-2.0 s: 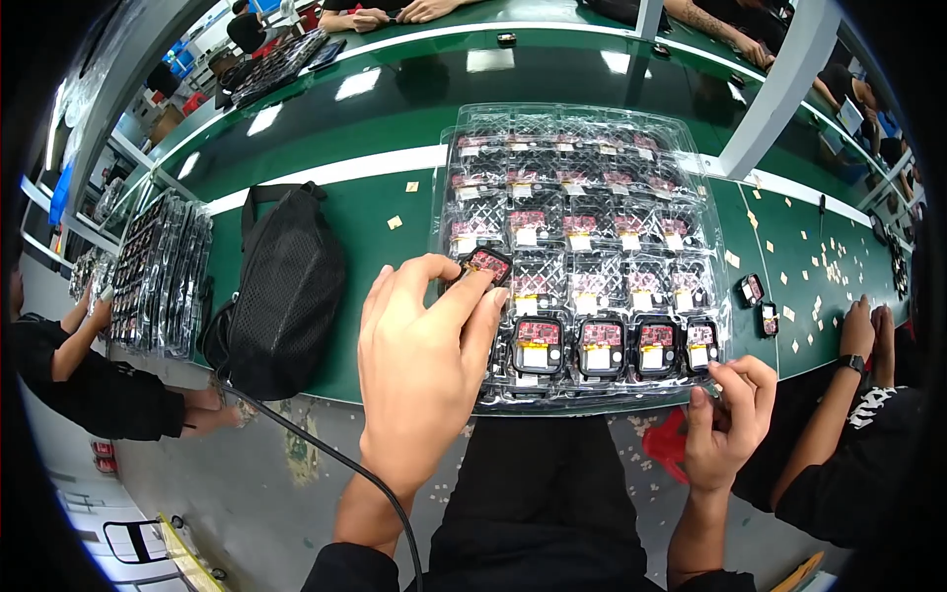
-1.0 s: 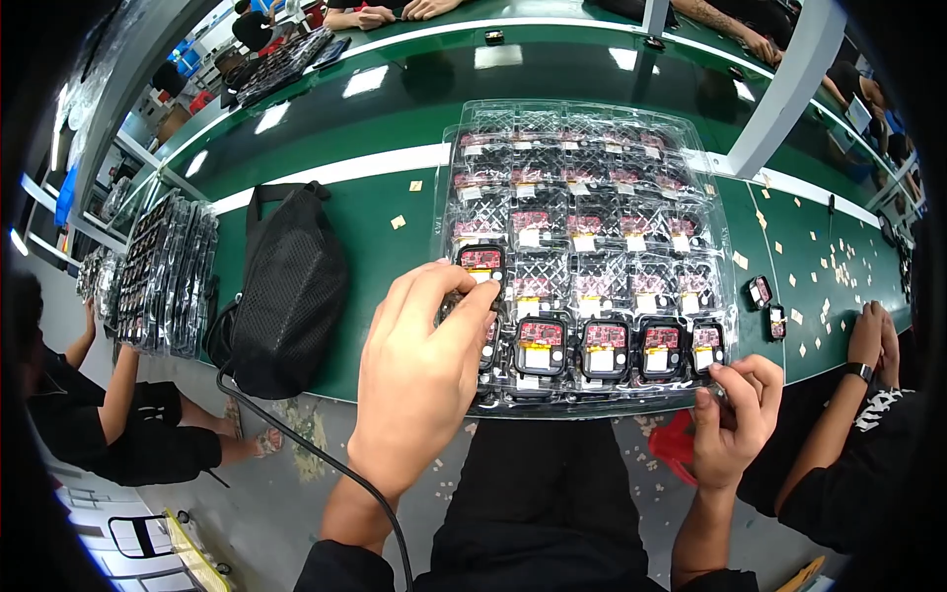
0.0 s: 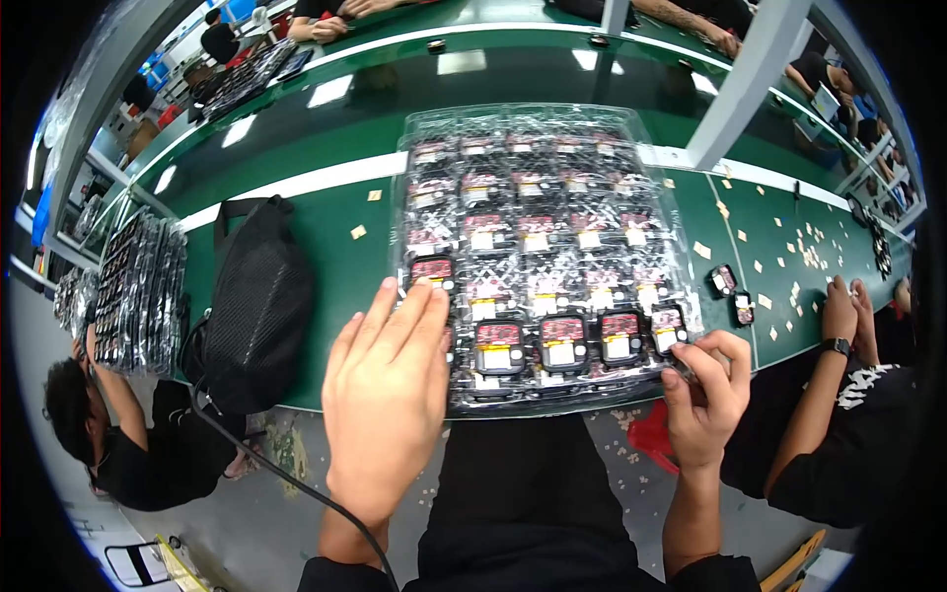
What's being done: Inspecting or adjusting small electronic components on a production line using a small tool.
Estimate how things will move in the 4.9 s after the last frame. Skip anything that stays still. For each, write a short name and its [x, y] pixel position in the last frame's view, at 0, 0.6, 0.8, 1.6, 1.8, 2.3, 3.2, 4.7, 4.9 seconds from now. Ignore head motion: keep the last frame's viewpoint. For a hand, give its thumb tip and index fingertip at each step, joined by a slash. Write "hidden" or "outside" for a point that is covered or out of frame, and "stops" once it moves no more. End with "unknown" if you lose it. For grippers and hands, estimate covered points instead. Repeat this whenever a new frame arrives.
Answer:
black smartwatch case with red circuit board: [743, 308] [739, 311] [758, 310] [536, 464] [538, 466] [536, 467] [547, 465] [498, 273] [492, 271]
metal tweezers: [681, 369] [743, 325] [763, 332] [607, 462] [585, 453] [581, 458] [581, 453] hidden hidden
left hand: [433, 343]/[435, 298] [480, 383]/[477, 344] [577, 475]/[582, 454] [523, 512]/[535, 422] [525, 509]/[536, 419] [531, 515]/[538, 425] [551, 500]/[543, 420] [514, 304]/[492, 280] [507, 309]/[487, 279]
right hand: [663, 370]/[678, 349] [735, 320]/[746, 311] [751, 320]/[761, 311] [561, 506]/[609, 445] [577, 455]/[593, 441] [570, 462]/[585, 447] [577, 450]/[590, 440] unknown

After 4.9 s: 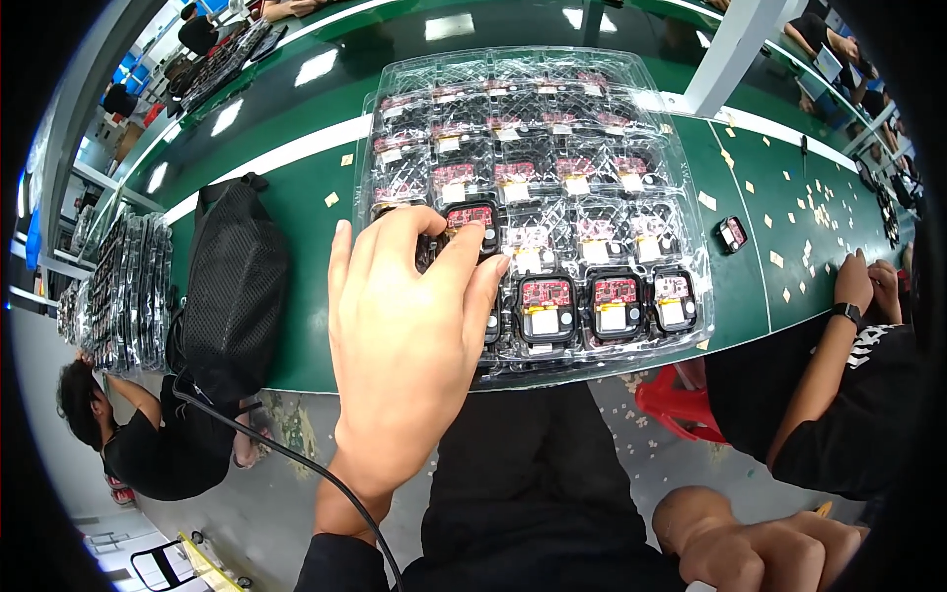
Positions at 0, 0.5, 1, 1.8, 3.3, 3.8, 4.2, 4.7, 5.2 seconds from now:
black smartwatch case with red circuit board: [731, 234] [738, 243] [770, 300] [567, 473] [533, 475] [532, 460] [537, 461] [540, 461] [548, 460]
metal tweezers: hidden [749, 246] hidden hidden [576, 454] [575, 440] stops
left hand: [491, 270]/[466, 237] [491, 282]/[461, 240] [635, 468]/[626, 381] [569, 489]/[556, 482] [546, 511]/[524, 425] [541, 501]/[519, 415] [545, 503]/[527, 417] [549, 500]/[531, 414] [553, 499]/[533, 414]

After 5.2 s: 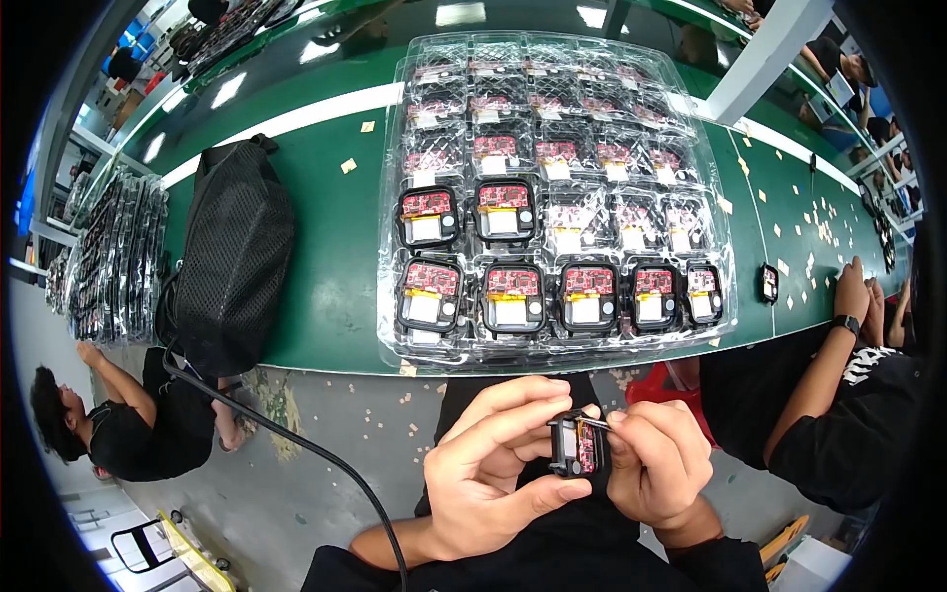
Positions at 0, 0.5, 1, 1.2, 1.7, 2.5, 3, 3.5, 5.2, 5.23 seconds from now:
black smartwatch case with red circuit board: [579, 445] [569, 445] [583, 201] [577, 213] [581, 209] stops
black smartwatch case with red circuit board: [769, 283] [769, 283] [769, 283] [769, 283] [767, 279] [757, 288] [715, 341] [580, 457] [586, 444] [587, 445]
metal tweezers: [604, 425] [712, 378] [732, 333] [742, 325] [758, 288] [767, 315] [699, 432] [633, 438] [621, 427] [621, 426]
left hand: [581, 486]/[565, 397] [586, 490]/[547, 389] [600, 245]/[593, 211] [605, 257]/[588, 212] [571, 258]/[589, 219] [640, 442]/[676, 439] [644, 485]/[683, 478] [570, 536]/[557, 406] [584, 493]/[581, 395] [584, 492]/[581, 396]
right hand: [602, 426]/[614, 412] [703, 378]/[718, 360] [733, 341]/[737, 327] [744, 330]/[746, 320] [763, 298]/[767, 287] [741, 305]/[765, 289] [651, 500]/[661, 447] [615, 446]/[638, 417] [622, 424]/[631, 411] [621, 424]/[630, 410]

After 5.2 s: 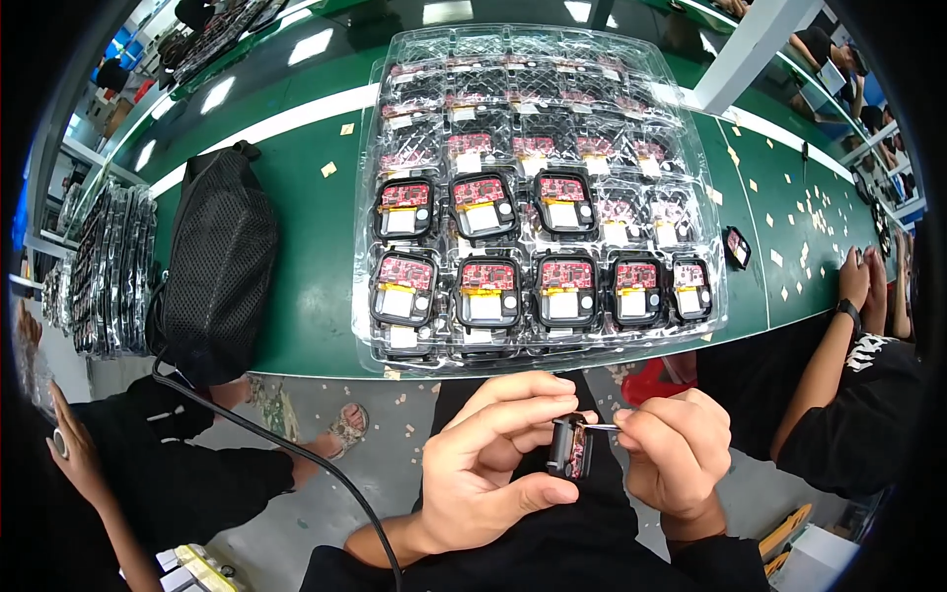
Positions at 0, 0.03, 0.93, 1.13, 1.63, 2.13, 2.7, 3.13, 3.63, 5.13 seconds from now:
black smartwatch case with red circuit board: [571, 448] [572, 449] [564, 462] [574, 473] [589, 477] [639, 210] [614, 211] [648, 200] hidden [626, 207]
metal tweezers: [610, 428] [610, 427] [614, 431] [628, 450] [654, 436] [677, 183] [655, 187] [676, 193] [681, 182] hidden
left hand: [571, 497]/[566, 397] [571, 496]/[566, 398] [570, 514]/[566, 418] [571, 520]/[567, 441] [569, 524]/[542, 498] [474, 412]/[377, 357] [468, 363]/[376, 292] [474, 355]/[397, 288] [479, 355]/[404, 286] [474, 365]/[402, 294]
right hand: [611, 425]/[619, 412] [611, 424]/[618, 411] [602, 440]/[616, 420] [621, 479]/[612, 432] [595, 468]/[621, 434] [662, 192]/[664, 174] [654, 187]/[665, 178] [662, 203]/[671, 190] [667, 192]/[674, 184] [782, 221]/[780, 201]

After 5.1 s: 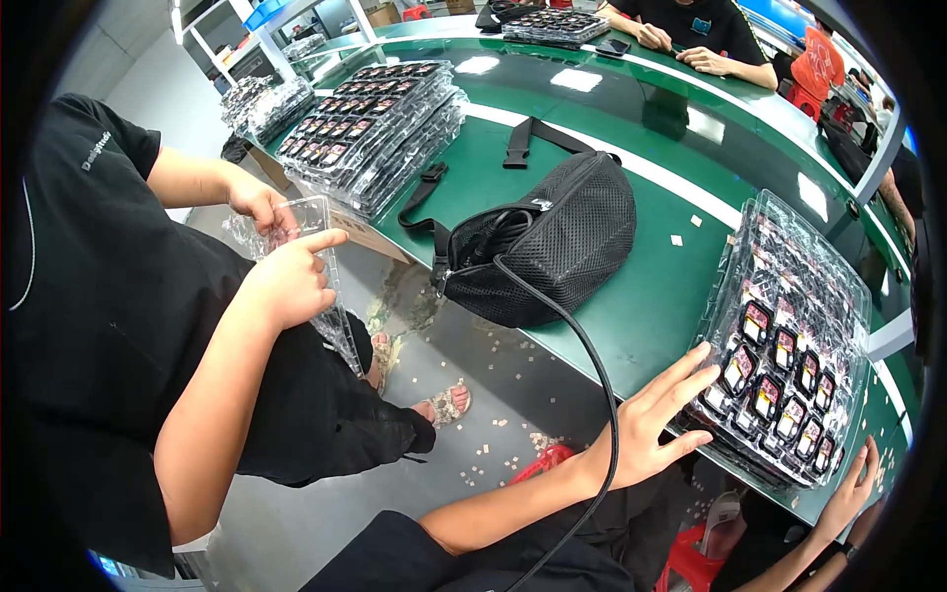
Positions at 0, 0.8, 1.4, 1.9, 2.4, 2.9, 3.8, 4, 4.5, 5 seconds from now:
black smartwatch case with red circuit board: hidden [842, 485] [699, 541] [708, 513] [689, 508] [690, 507] [689, 505] [687, 516] [842, 464] [839, 407]
metal tweezers: hidden hidden [705, 577] [743, 528] [689, 520] [695, 507] [690, 504] [709, 511] [789, 465] [848, 416]
left hand: [702, 436]/[711, 366] [694, 465]/[697, 401] [700, 502]/[710, 522] [681, 547]/[715, 494] [674, 547]/[687, 481] [672, 545]/[692, 484] [673, 539]/[693, 483] [667, 555]/[690, 497] [690, 552]/[713, 523] [686, 479]/[684, 425]
right hand: [865, 454]/[871, 441] [838, 476]/[854, 466] [672, 560]/[727, 530] [698, 535]/[744, 500] [685, 526]/[703, 510] [700, 513]/[712, 500] [693, 512]/[705, 497] [707, 515]/[719, 501] [840, 473]/[852, 459] [839, 409]/[848, 400]

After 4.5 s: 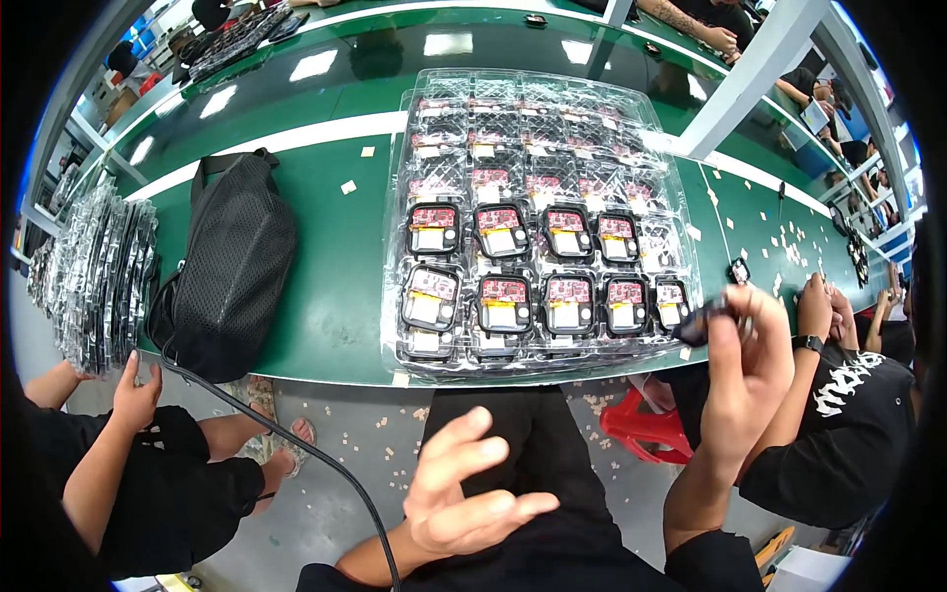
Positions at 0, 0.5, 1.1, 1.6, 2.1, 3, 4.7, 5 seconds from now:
black smartwatch case with red circuit board: [704, 320] [663, 243] stops
black smartwatch case with red circuit board: [738, 272] hidden hidden [730, 284] [638, 434] [542, 454] stops
metal tweezers: [632, 341] [689, 241] [694, 238] [735, 282] [700, 323] [572, 434] [560, 435] [560, 433]
left hand: [554, 501]/[514, 493] [485, 433]/[405, 399] [478, 385]/[438, 350] [549, 470]/[514, 440] [588, 496]/[588, 408] [562, 490]/[530, 422] stops
right hand: [716, 322]/[725, 295] [669, 241]/[678, 224] [680, 243]/[680, 225] [719, 285]/[733, 270] [614, 469]/[676, 384] [569, 439]/[583, 420] [564, 441]/[573, 426] [560, 440]/[568, 426]

